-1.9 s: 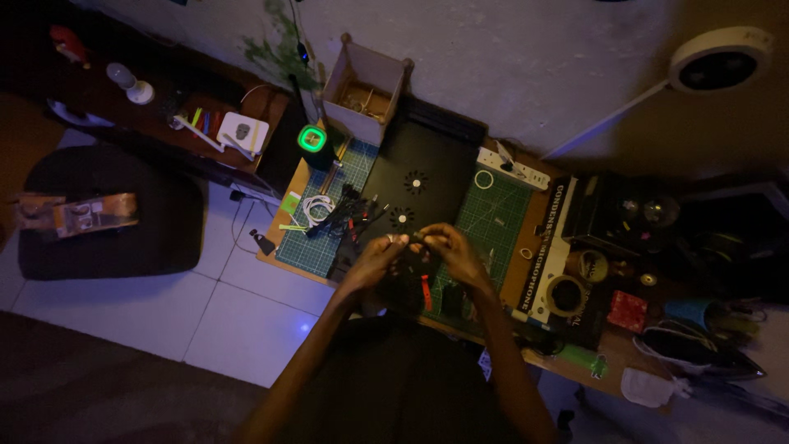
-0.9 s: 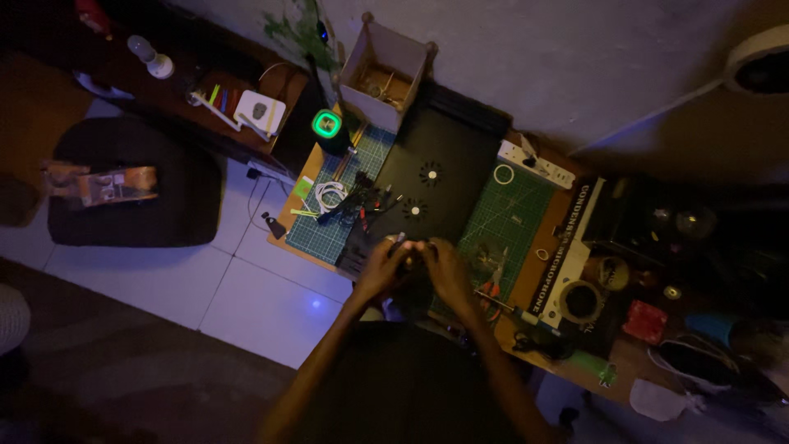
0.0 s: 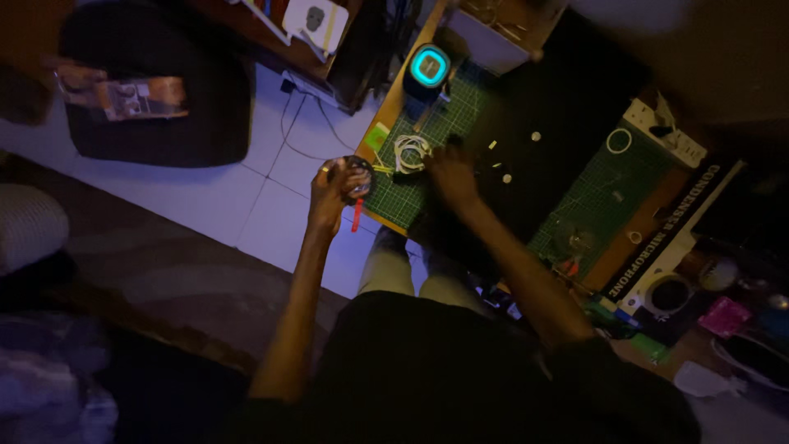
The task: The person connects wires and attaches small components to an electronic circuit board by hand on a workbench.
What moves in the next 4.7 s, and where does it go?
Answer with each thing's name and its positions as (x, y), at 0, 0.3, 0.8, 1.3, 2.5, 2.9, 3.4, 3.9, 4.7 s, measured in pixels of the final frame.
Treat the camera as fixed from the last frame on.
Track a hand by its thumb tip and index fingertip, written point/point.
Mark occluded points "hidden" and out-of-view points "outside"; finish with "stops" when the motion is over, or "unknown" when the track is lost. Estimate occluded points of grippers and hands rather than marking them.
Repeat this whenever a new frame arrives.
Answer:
coiled black cable with red strap: (354, 179) (396, 168) (419, 145) (438, 142) stops
bundled thick black cable: (444, 160) (473, 182) (512, 166) (502, 160) (641, 198) stops
thin black cable with red strap: (466, 166) (484, 187) (520, 177) (512, 182) (539, 189) (524, 192) (526, 174) (511, 199) (586, 193)
left hand: (343, 162)/(349, 164) (397, 167)/(394, 149) (420, 152)/(421, 119) (491, 171)/(477, 157) (495, 173)/(478, 186) (488, 180)/(490, 179) (475, 168)/(468, 183) (476, 176)/(472, 173) (593, 198)/(565, 211)
right hand: (438, 174)/(431, 161) (473, 200)/(472, 174) (517, 175)/(520, 160) (523, 190)/(527, 181) (529, 228)/(522, 221) (586, 210)/(567, 216) outside outside (686, 190)/(674, 159)

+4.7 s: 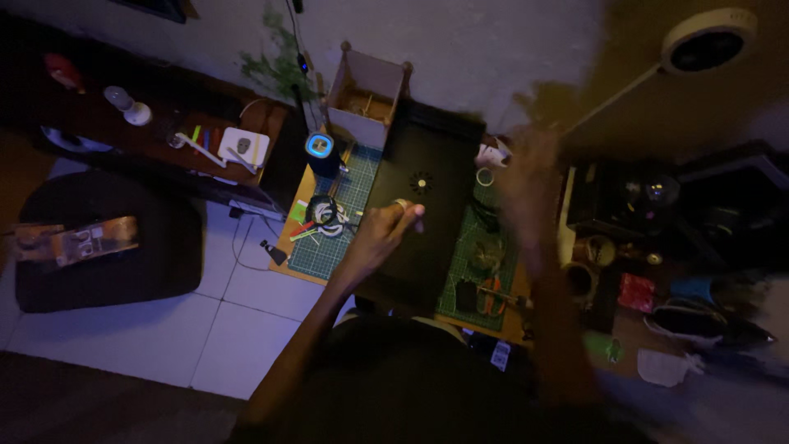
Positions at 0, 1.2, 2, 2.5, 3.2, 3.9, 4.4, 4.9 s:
thin black cable with red strap: (419, 207) (381, 212) (376, 200) (403, 216) (401, 217) (395, 221) stops
left hand: (418, 206)/(415, 226) (360, 223)/(372, 229) (347, 184)/(345, 176) (395, 216)/(395, 222) (386, 229)/(394, 217) (364, 220)/(373, 211) (384, 227)/(398, 232) (379, 231)/(388, 220)
right hand: (473, 183)/(464, 169) (395, 205)/(385, 200) (396, 234)/(397, 221) (411, 222)/(411, 213) (421, 206)/(419, 212) (418, 222)/(406, 222) (419, 210)/(409, 211) (412, 216)/(404, 217)

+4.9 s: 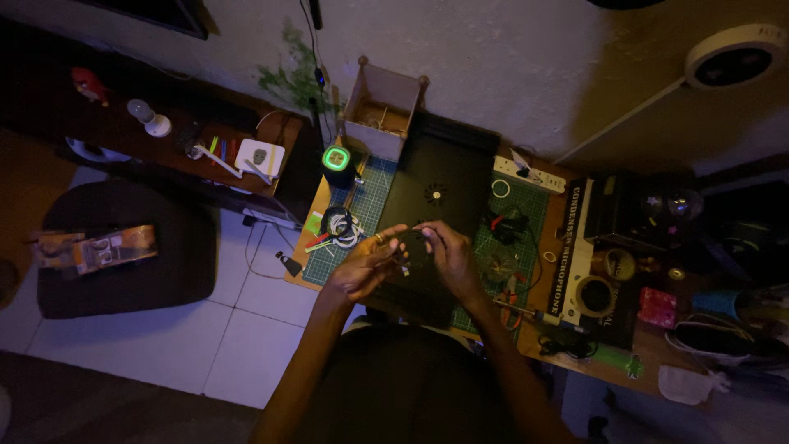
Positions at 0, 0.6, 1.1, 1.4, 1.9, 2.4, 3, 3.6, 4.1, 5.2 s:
thin black cable with red strap: (411, 237) (407, 238) (411, 234) (410, 232) (412, 242) (415, 242) (411, 238) (428, 226) (406, 221) (418, 234)
left hand: (395, 245)/(404, 233) (382, 229)/(388, 229) (396, 243)/(398, 235) (400, 240)/(393, 230) (401, 252)/(405, 251) (390, 275)/(401, 241) (409, 248)/(407, 232) (376, 225)/(383, 230) (316, 195)/(323, 205) (398, 220)/(400, 217)
right hand: (429, 230)/(420, 230) (434, 232)/(423, 231) (438, 230)/(426, 231) (433, 229)/(421, 227) (440, 230)/(426, 232) (428, 238)/(425, 243) (418, 240)/(414, 233) (498, 226)/(489, 231) (495, 237)/(493, 232) (436, 244)/(433, 243)

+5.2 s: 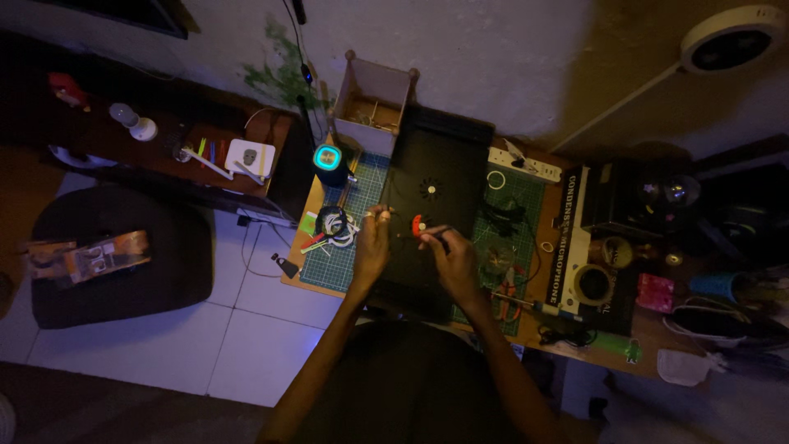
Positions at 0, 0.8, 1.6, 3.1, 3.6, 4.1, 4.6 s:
thin black cable with red strap: (407, 227) (462, 238) (421, 223) (309, 240) (416, 225) (430, 228) (424, 227)
left hand: (386, 213)/(388, 210) (450, 217)/(456, 217) (401, 205)/(419, 205) (288, 218)/(300, 239) (379, 220)/(385, 226) (409, 216)/(413, 218) (409, 203)/(417, 206)
right hand: (425, 236)/(422, 236) (459, 266)/(476, 226) (483, 237)/(488, 211) (501, 217)/(497, 214) (496, 196)/(480, 200) (456, 211)/(442, 194) (437, 253)/(434, 240)

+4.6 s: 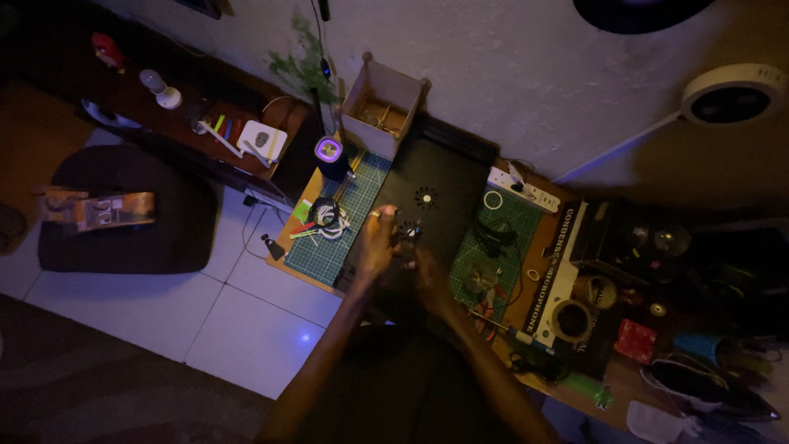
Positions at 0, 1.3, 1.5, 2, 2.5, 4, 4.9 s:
thin black cable with red strap: (404, 237) (414, 235) (408, 238) (373, 231) (330, 213) (362, 202) (384, 229)
left hand: (389, 209)/(398, 214) (392, 210)/(405, 216) (397, 210)/(405, 208) (358, 206)/(360, 223) (299, 187)/(313, 208) (338, 179)/(352, 199) (384, 212)/(392, 209)
right hand: (415, 265)/(416, 252) (437, 240)/(428, 235) (425, 246)/(419, 249) (443, 251)/(448, 248) (472, 251)/(477, 255) (452, 272)/(457, 253) (407, 237)/(409, 241)

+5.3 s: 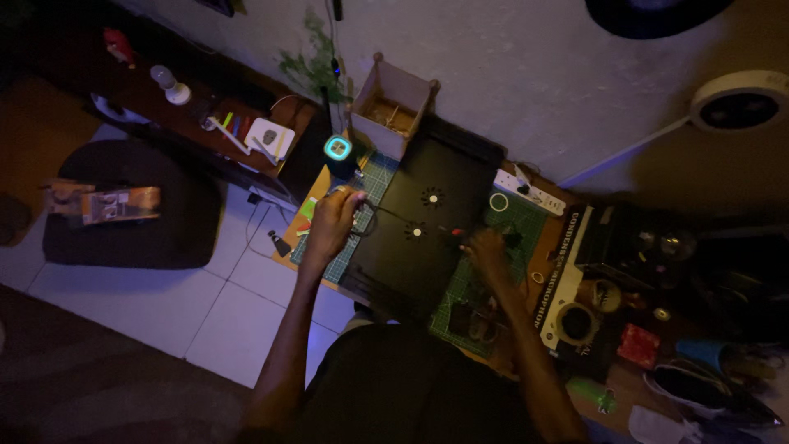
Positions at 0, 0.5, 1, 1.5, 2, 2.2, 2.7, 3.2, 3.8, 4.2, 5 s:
thin black cable with red strap: (370, 217) (395, 227) (408, 239) (415, 241) (402, 227) (407, 229) (416, 241) (421, 245) (418, 254) (386, 241) (413, 243)
left hand: (362, 195)/(363, 202) (379, 208)/(376, 207) (393, 219)/(398, 223) (398, 216)/(409, 226) (385, 199)/(391, 212) (389, 202)/(399, 212) (411, 235)/(416, 229) (410, 242)/(419, 232) (415, 246)/(413, 248) (381, 223)/(380, 237) (401, 224)/(402, 231)
right hand: (460, 246)/(463, 239) (464, 228)/(449, 244) (427, 229)/(438, 231) (439, 242)/(429, 236) (496, 257)/(495, 247) (464, 241)/(458, 230) (433, 234)/(426, 234) (439, 231)/(427, 248) (428, 248)/(425, 252) (481, 249)/(482, 246) (465, 240)/(453, 244)

